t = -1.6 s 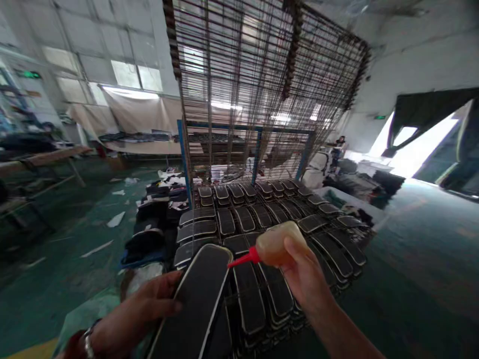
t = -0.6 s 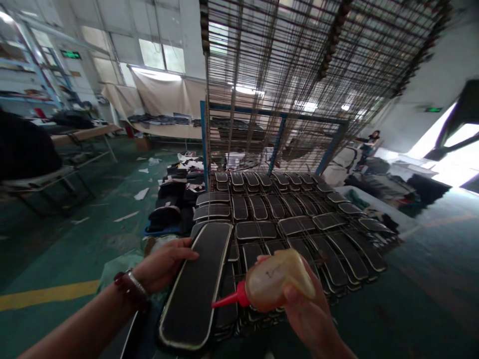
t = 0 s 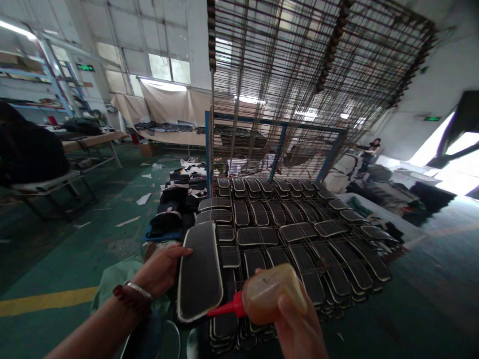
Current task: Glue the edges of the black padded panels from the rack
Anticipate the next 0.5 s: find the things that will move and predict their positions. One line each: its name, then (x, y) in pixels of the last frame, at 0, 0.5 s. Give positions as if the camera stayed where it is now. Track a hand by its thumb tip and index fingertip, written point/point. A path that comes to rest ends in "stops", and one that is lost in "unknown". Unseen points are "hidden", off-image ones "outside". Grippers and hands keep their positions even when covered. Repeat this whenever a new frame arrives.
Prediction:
glue squeeze bottle with red nozzle: (267, 295) (268, 246)
black padded panel with white edging: (200, 269) (223, 298)
left hand: (196, 253)/(195, 247) (219, 281)/(224, 266)
right hand: (283, 295)/(276, 272) (275, 244)/(275, 236)

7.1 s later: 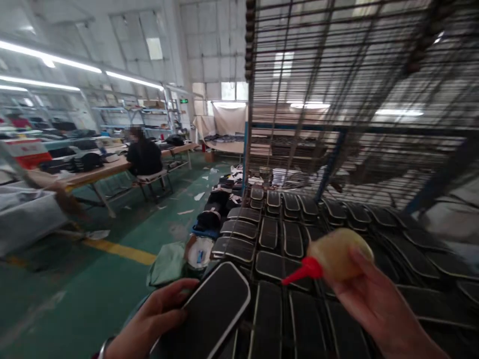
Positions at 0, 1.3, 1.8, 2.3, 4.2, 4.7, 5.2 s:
glue squeeze bottle with red nozzle: (335, 256) (432, 337) (413, 305) (384, 308) (349, 343) (352, 331) (338, 288)
black padded panel with white edging: (204, 317) outside (258, 342) (254, 335) (231, 296) (230, 297) (226, 291)
left hand: (190, 310)/(199, 285) (232, 358)/(247, 321) (243, 340)/(242, 300) (246, 328)/(238, 289) (211, 299)/(208, 290) (212, 301)/(207, 293) (215, 302)/(203, 299)
right hand: (347, 250)/(341, 243) (474, 341)/(418, 295) (442, 301)/(422, 296) (407, 302)/(390, 295) outside/(359, 313) (381, 349)/(366, 302) (353, 282)/(341, 272)

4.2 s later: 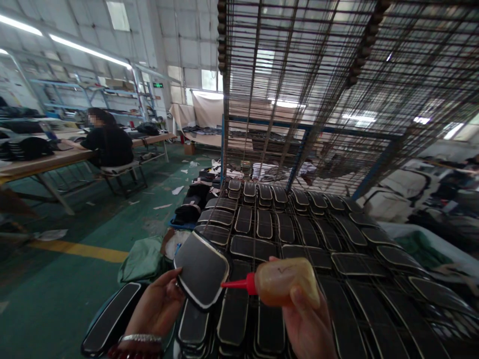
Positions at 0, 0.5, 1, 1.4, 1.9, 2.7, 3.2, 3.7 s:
glue squeeze bottle with red nozzle: (283, 281) (285, 273) (279, 246) (324, 222) (262, 282) (265, 306) (318, 253) (313, 252)
black padded panel with white edging: (201, 268) (200, 269) (197, 267) (195, 253) (244, 252) (225, 290) (220, 308) (220, 296)
left hand: (182, 273)/(179, 265) (183, 274)/(178, 267) (187, 278)/(175, 275) (200, 267)/(193, 264) (248, 282)/(241, 265) (232, 283)/(238, 266) (208, 318)/(230, 297) (212, 304)/(232, 284)
right hand: (293, 287)/(293, 262) (299, 278)/(298, 254) (288, 239)/(284, 236) (335, 219)/(327, 214) (279, 276)/(260, 271) (278, 288)/(258, 287) (333, 248)/(321, 242) (327, 247)/(319, 244)

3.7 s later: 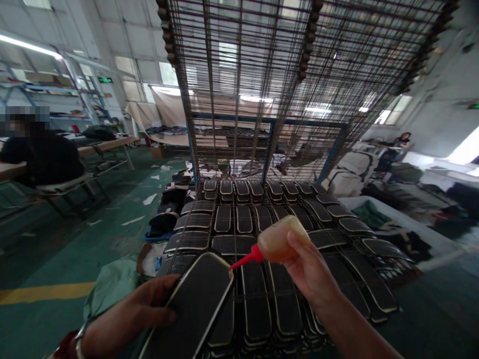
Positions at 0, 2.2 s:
glue squeeze bottle with red nozzle: (280, 240) (243, 302)
right hand: (289, 234)/(285, 232) (257, 288)/(250, 276)

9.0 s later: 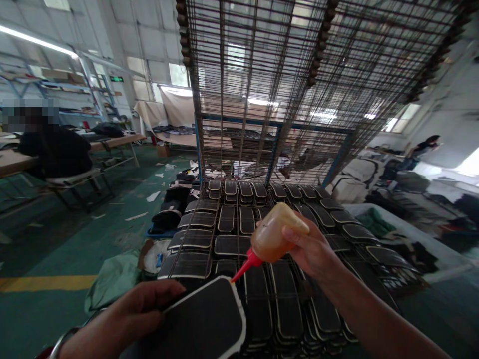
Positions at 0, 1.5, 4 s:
glue squeeze bottle with red nozzle: (275, 233) (268, 252) (238, 295)
right hand: (283, 226)/(277, 215) (276, 245)/(275, 244) (252, 284)/(248, 271)

